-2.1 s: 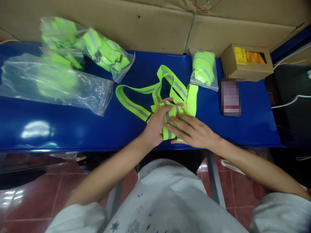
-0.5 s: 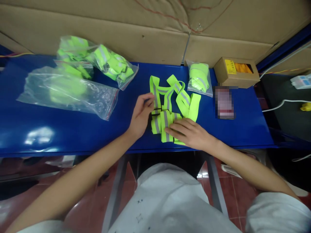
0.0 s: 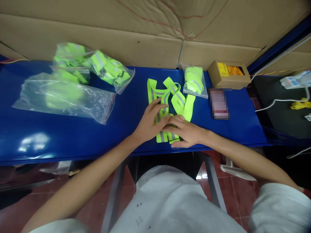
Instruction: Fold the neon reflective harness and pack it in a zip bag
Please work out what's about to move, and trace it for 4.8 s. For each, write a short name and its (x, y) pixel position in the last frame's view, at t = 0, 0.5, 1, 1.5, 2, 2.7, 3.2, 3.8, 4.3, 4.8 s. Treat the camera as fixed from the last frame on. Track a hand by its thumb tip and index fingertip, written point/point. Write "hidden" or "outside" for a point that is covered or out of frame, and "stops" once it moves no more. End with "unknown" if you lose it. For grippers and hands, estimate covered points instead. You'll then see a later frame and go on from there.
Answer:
neon reflective harness: (169, 113) (172, 113) (170, 113) (169, 115) (166, 112) (161, 107) (158, 100) (167, 98) (165, 99) (162, 98)
left hand: (168, 116)/(167, 106) (174, 122)/(175, 108) (178, 126)/(182, 111) (178, 124)/(181, 112) (174, 116)/(180, 108) (169, 106)/(172, 98) unknown
right hand: (170, 149)/(160, 131) (186, 122)/(184, 108) (181, 123)/(172, 111) (190, 128)/(183, 116) (180, 138)/(170, 132) (174, 136)/(169, 126) (167, 122)/(164, 115) (158, 87)/(171, 88) (157, 88)/(160, 90) (158, 88)/(153, 79)

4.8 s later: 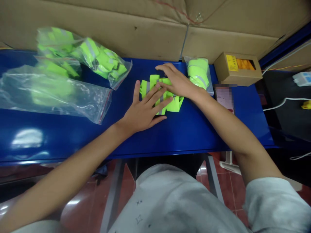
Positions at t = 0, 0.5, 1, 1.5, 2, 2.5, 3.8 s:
neon reflective harness: (163, 95) (163, 94) (164, 94) (162, 94) (165, 101) (166, 94) (163, 96)
left hand: (167, 116)/(174, 99) (165, 121)/(167, 98) (160, 103)/(146, 80) (137, 101)/(151, 91) (160, 105)/(155, 90) (158, 97)/(160, 90) (164, 97)/(164, 81)
right hand: (158, 83)/(153, 73) (162, 73)/(160, 70) (172, 95)/(173, 81) (192, 104)/(181, 105) (172, 105)/(178, 97) (173, 110)/(177, 85) (178, 107)/(183, 90)

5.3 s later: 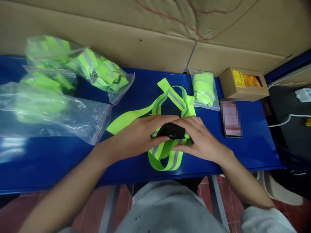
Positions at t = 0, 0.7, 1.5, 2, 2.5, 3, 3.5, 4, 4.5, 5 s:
left hand: (169, 138)/(177, 119) (165, 123)/(171, 114) (166, 124)/(173, 116) (169, 131)/(174, 116) (164, 136)/(171, 128) (163, 136)/(166, 135) (166, 136)/(167, 133) (173, 131)/(167, 126) (163, 120)/(158, 117) (160, 126)/(162, 119)
right hand: (172, 148)/(171, 124) (182, 146)/(179, 114) (179, 141)/(174, 115) (185, 138)/(176, 116) (187, 143)/(171, 125) (178, 148)/(169, 128) (173, 143)/(169, 127) (174, 135)/(170, 127) (179, 134)/(179, 127) (192, 134)/(192, 127)

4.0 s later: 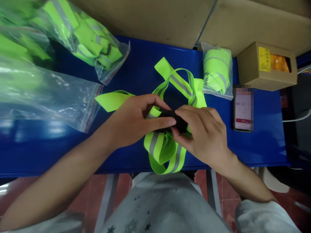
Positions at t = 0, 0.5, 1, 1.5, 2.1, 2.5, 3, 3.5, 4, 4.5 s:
neon reflective harness: (171, 120) (169, 121) (175, 122) (206, 130) (179, 117) (164, 112) (165, 141) (169, 140) (166, 139) (165, 138)
left hand: (177, 121)/(170, 115) (166, 107)/(159, 102) (162, 115)/(165, 105) unknown
right hand: (177, 126)/(173, 117) (184, 125)/(184, 117) (202, 127)/(204, 118) unknown

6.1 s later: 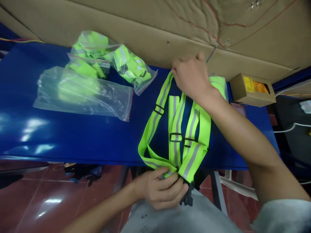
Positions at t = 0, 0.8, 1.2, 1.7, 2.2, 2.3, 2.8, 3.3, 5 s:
neon reflective harness: (177, 129) (183, 130) (187, 127) (186, 115) (183, 107) (183, 107) (183, 109) (180, 111) (170, 120)
left hand: (180, 190)/(185, 188) (180, 192)/(183, 189) (178, 194)/(183, 188) (168, 166)/(172, 164) (163, 161)/(173, 160) (161, 160)/(171, 158) (167, 167)/(169, 159) (164, 165)/(168, 164) (149, 167)/(153, 171)
right hand: (173, 78)/(166, 77) (178, 86)/(170, 80) (174, 87)/(167, 90) (180, 75)/(170, 74) (177, 165)/(167, 144) (173, 162)/(164, 142) (174, 163)/(164, 146) (171, 169)/(160, 151) (185, 89)/(175, 75)

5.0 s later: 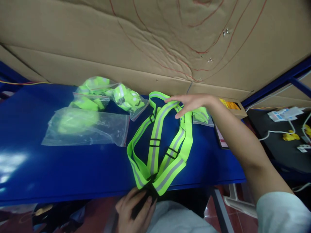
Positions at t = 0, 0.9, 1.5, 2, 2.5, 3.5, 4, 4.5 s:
neon reflective harness: (163, 141) (159, 142) (157, 145) (157, 141) (161, 139) (172, 138) (169, 139) (169, 132)
left hand: (146, 194)/(150, 198) (138, 206)/(142, 209) (140, 205)/(143, 208) (147, 200)/(150, 202) (158, 195)/(161, 195) (166, 190)/(168, 191) (167, 187)/(167, 190) (178, 183)/(176, 184)
right hand: (174, 113)/(164, 102) (189, 85)/(189, 85) (189, 112)/(185, 111) (185, 100)/(182, 99) unknown

